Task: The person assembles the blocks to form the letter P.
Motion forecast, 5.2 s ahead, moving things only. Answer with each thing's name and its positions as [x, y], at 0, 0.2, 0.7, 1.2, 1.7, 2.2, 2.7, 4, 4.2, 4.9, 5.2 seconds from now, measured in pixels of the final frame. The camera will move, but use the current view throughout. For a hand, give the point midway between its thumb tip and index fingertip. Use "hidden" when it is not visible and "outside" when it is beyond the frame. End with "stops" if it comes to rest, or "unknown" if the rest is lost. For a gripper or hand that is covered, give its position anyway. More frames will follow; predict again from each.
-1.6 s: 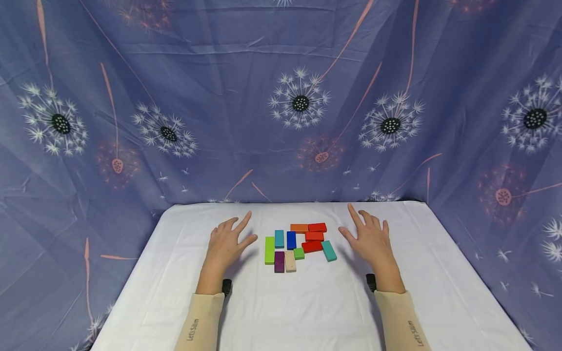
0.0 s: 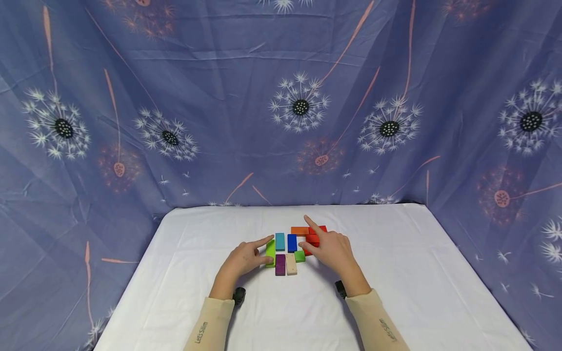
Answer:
light blue block: [280, 242] [280, 242] [280, 242] [280, 242] [280, 242] [280, 241] [280, 242] [277, 230] [275, 231] stops
right hand: [302, 232] [298, 232] [291, 235] [285, 239] [283, 243] [283, 244] [283, 245] [279, 233] stops

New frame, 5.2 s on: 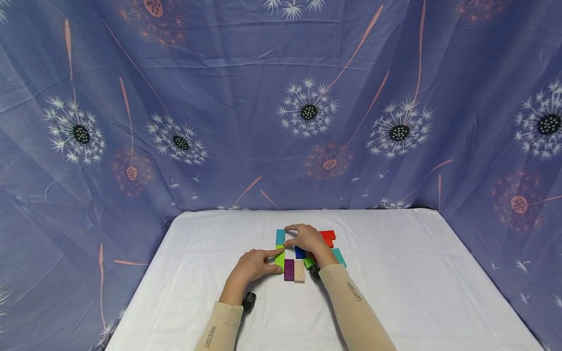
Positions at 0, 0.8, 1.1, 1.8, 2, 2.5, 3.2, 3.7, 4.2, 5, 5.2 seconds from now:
dark blue block: [300, 252] [300, 252] [300, 252] [301, 250] [301, 249] [302, 248] [301, 238] [298, 231] [292, 222] [281, 219] [281, 220]
right hand: [283, 239] [300, 235] [301, 245] [302, 251] [302, 251] [303, 250] [302, 239] [300, 233] [295, 223] [282, 220] [282, 220]

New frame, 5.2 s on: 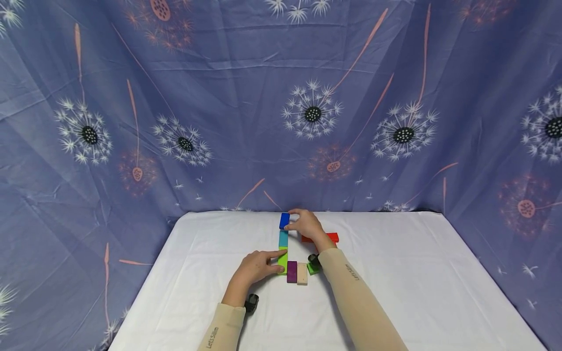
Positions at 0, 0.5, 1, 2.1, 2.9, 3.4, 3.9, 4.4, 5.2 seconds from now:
right hand: [285, 222] [287, 223] [286, 225] [295, 229] [298, 258] [294, 271] [296, 276] stops

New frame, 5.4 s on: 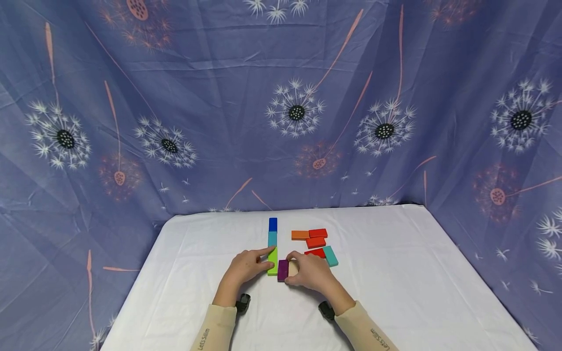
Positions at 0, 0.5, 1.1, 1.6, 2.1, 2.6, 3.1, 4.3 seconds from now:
purple block: [283, 270] [279, 278] [275, 285] stops
right hand: [286, 274] [282, 281] [278, 289] [278, 290] [277, 289] [286, 281] [293, 278] [294, 279]

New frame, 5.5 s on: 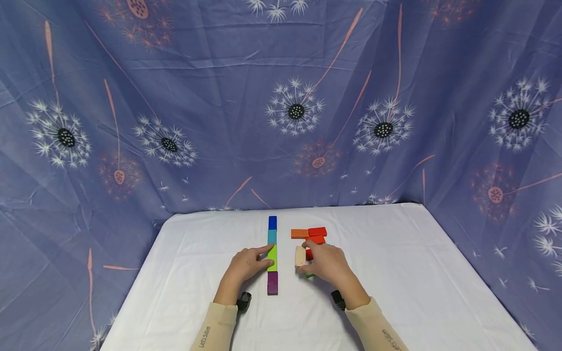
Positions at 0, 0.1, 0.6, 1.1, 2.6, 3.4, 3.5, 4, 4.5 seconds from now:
plain wooden block: [300, 257] [300, 257] [291, 273] [280, 294] [273, 307] stops
right hand: [301, 263] [301, 263] [291, 279] [281, 300] [275, 315] [273, 306] [274, 299] [296, 260] [306, 234]

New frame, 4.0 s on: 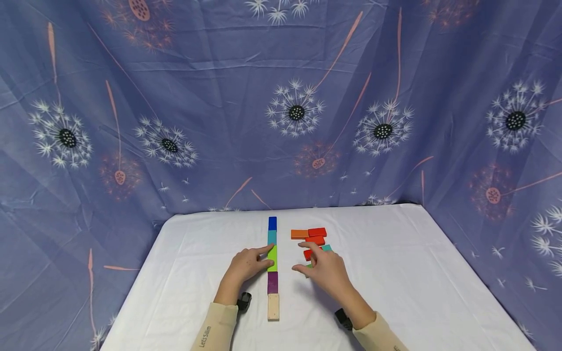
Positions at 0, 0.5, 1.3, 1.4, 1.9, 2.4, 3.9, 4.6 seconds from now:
right hand: [296, 260] [306, 235] stops

